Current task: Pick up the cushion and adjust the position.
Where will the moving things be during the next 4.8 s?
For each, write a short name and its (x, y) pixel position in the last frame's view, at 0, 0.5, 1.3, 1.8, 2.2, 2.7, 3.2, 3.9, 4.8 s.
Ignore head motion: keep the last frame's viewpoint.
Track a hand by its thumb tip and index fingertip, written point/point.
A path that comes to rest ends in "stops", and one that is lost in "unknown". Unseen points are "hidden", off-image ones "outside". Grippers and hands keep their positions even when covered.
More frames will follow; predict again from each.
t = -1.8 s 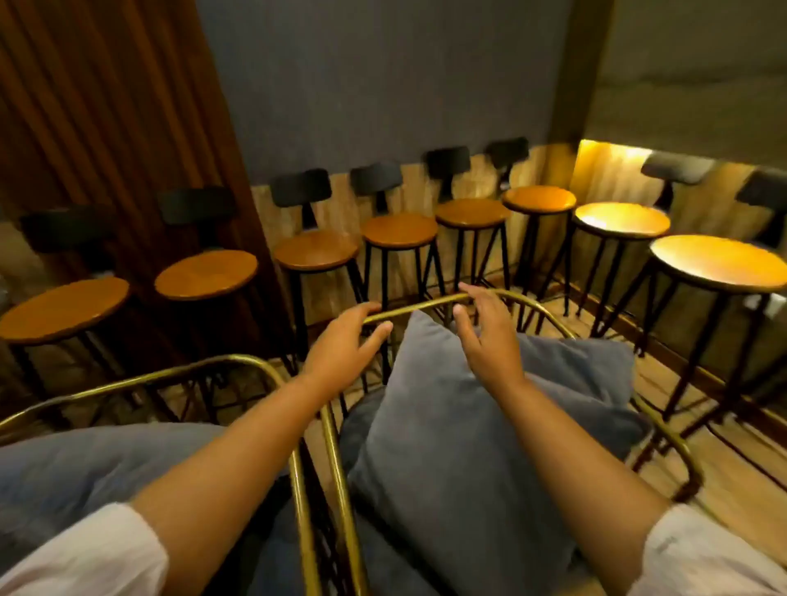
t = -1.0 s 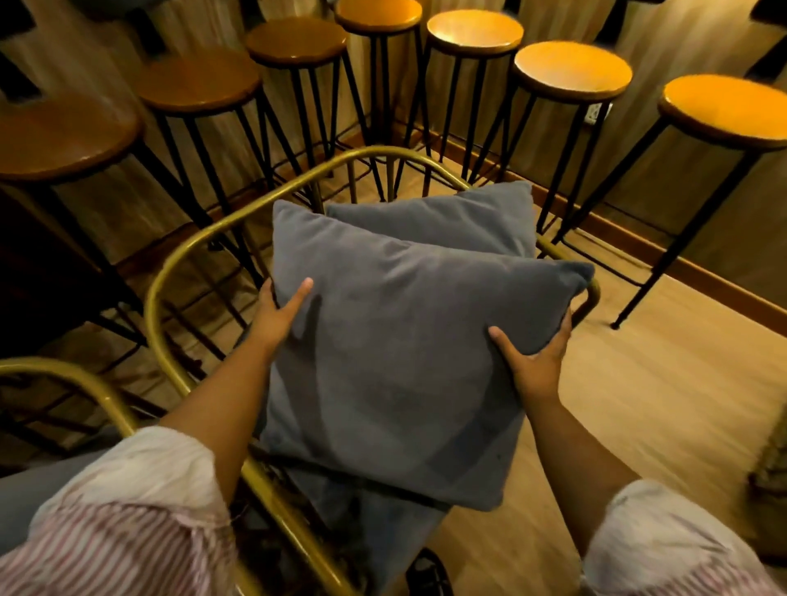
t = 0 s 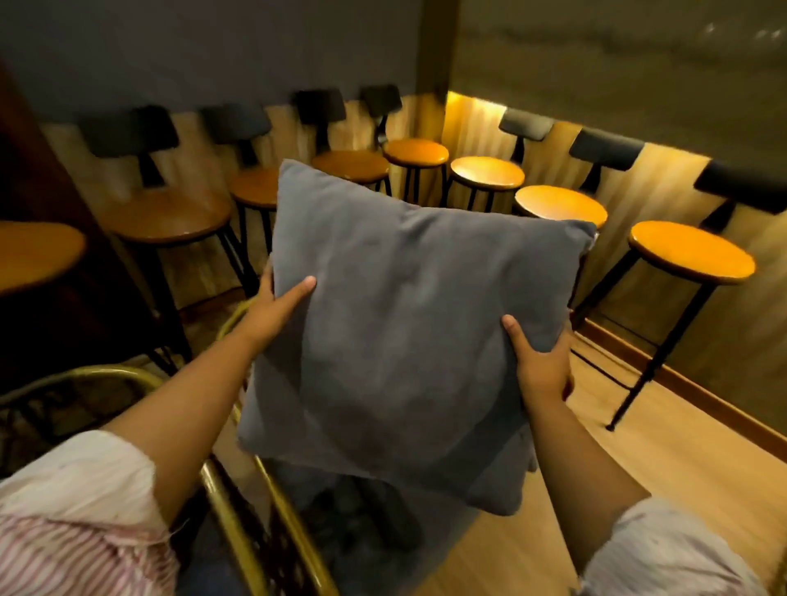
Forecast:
gray velvet cushion: (412, 338) (229, 498) outside outside outside outside stops
gray velvet cushion: (465, 322) (465, 322) (465, 322) (465, 322) (465, 322) (465, 322) (465, 322) (436, 375) (418, 419)
left hand: (315, 273)/(275, 251) (25, 435)/outside unknown
right hand: (509, 316)/(561, 306) (342, 332)/(372, 313) outside outside outside (189, 453)/(197, 420) (516, 401)/(516, 385) (485, 342)/(516, 333) (462, 343)/(468, 333)

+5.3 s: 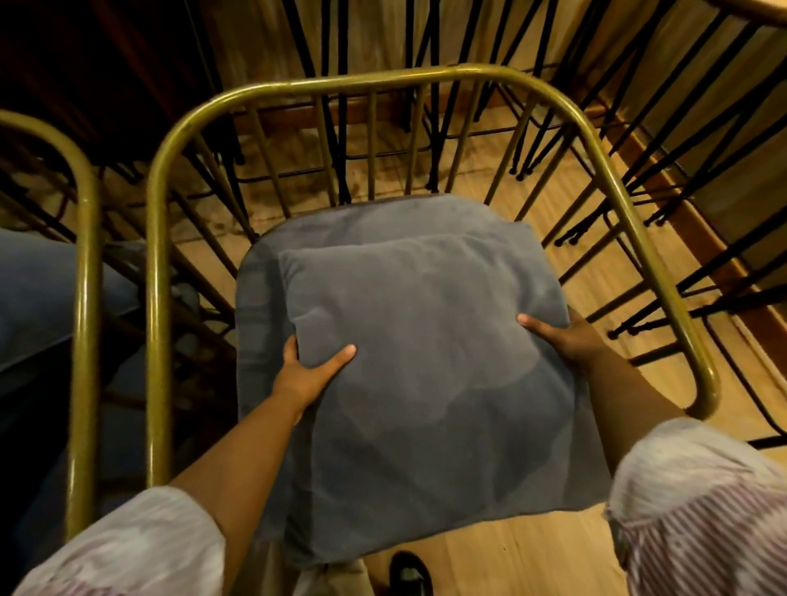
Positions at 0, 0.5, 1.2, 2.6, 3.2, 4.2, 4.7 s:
gray velvet cushion: outside outside outside outside outside (373, 265) (400, 123)
gray velvet cushion: (430, 381) (421, 372) (418, 350) stops
left hand: (353, 348)/(299, 333) (341, 338)/(315, 349) unknown
right hand: (521, 317)/(542, 302) (495, 325)/(504, 314) outside outside unknown

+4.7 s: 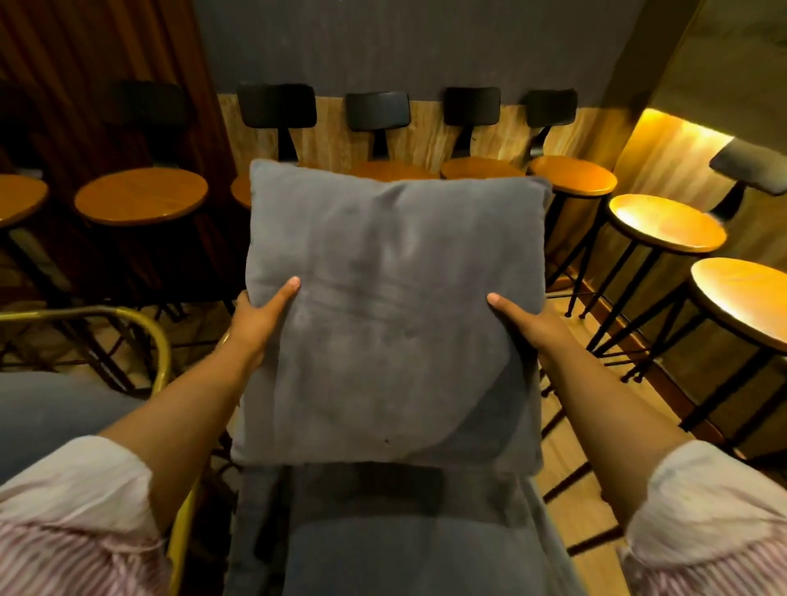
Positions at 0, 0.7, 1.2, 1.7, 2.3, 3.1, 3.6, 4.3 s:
gray velvet cushion: (393, 320) (392, 290) (391, 324) (393, 325) (381, 323) stops
gray velvet cushion: (49, 418) (49, 418) (49, 418) (49, 418) (49, 418) (49, 418) (17, 468) (83, 506)
left hand: (296, 277)/(267, 280) (323, 304)/(295, 301) (326, 327)/(302, 323) (345, 361)/(315, 352) (222, 532)/(186, 471) outside outside outside
right hand: (491, 293)/(514, 284) (458, 292)/(481, 287) (453, 324)/(481, 316) (451, 358)/(463, 351) (318, 485)/(327, 406) outside outside (41, 423)/(112, 437)

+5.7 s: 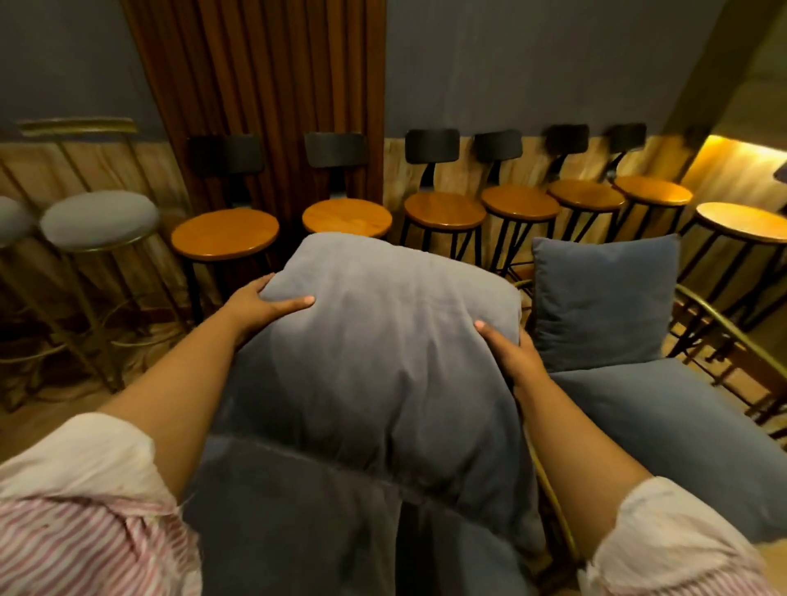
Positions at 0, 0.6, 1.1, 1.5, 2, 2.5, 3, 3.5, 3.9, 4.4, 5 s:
gray velvet cushion: (381, 375) (673, 456) (746, 424) (736, 391) (714, 403) (728, 402) stops
gray velvet cushion: (295, 522) (295, 522) (295, 522) (295, 522) (295, 522) (295, 522) (295, 522) (295, 522) (296, 524) (290, 526) (341, 504)
left hand: (319, 296)/(280, 271) (641, 388)/(588, 348) (709, 350)/(664, 324) (696, 346)/(646, 318) (699, 370)/(640, 337) (679, 388)/(634, 371) (457, 478)/(407, 464) (300, 478)/(256, 477) (251, 460)/(211, 445) (252, 462)/(213, 435) (279, 498)/(239, 480)
right hand: (478, 320)/(504, 318) outside outside outside (786, 387)/outside (720, 368)/(714, 357) (515, 421)/(505, 400) (386, 454)/(393, 440) (359, 460)/(385, 449) (356, 486)/(396, 493) (399, 457)/(418, 450)

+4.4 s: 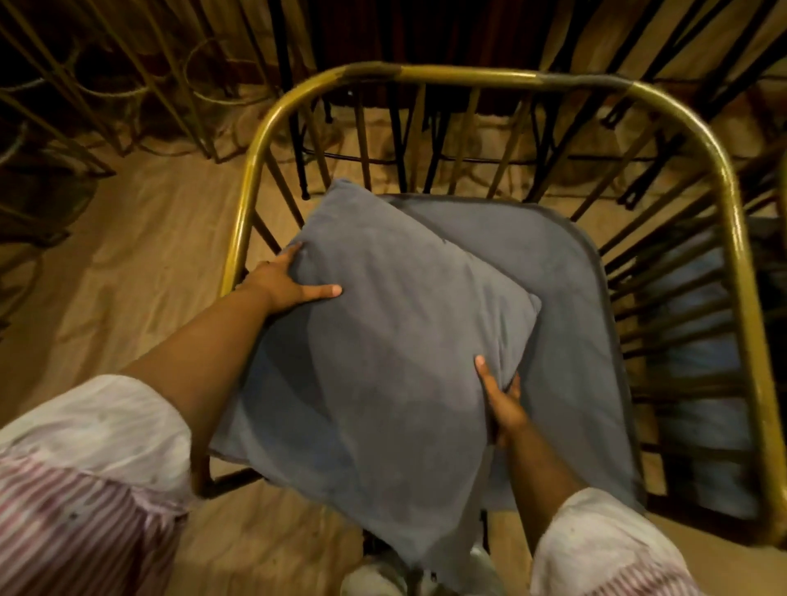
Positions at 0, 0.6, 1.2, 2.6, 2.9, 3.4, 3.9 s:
gray velvet cushion: (381, 369) (442, 360) (459, 380) (432, 382) stops
left hand: (346, 290)/(298, 238) (375, 345)/(328, 304) (403, 362)/(361, 323) outside unknown
right hand: (474, 356)/(509, 366) (547, 340)/(566, 333) (567, 368)/(606, 349) outside unknown

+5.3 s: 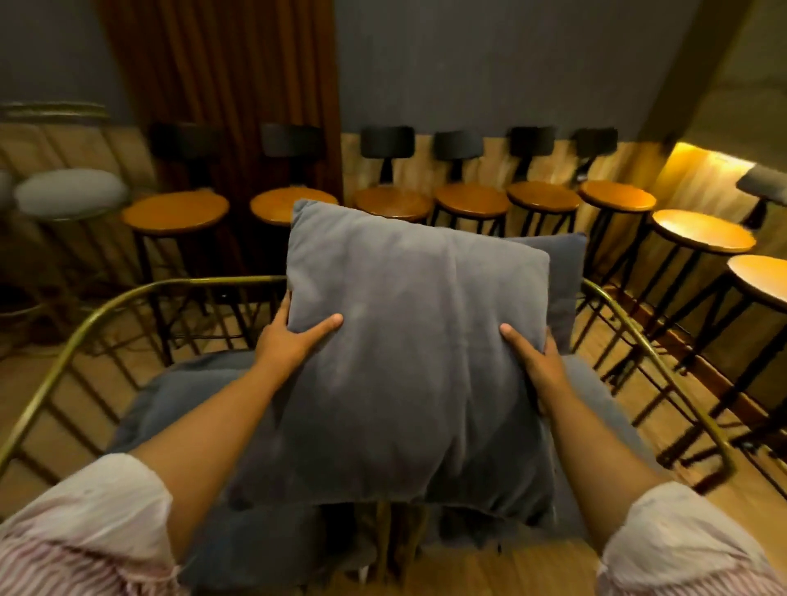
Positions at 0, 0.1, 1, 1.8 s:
gray velvet cushion: (406, 362) (359, 361) (213, 271) (253, 299)
left hand: (341, 311)/(294, 285) (285, 310)/(241, 285) (139, 287)/(123, 275) (181, 284)/(176, 300)
right hand: (503, 324)/(533, 313) (452, 314)/(483, 300) (256, 246)/(293, 255) (298, 281)/(317, 291)

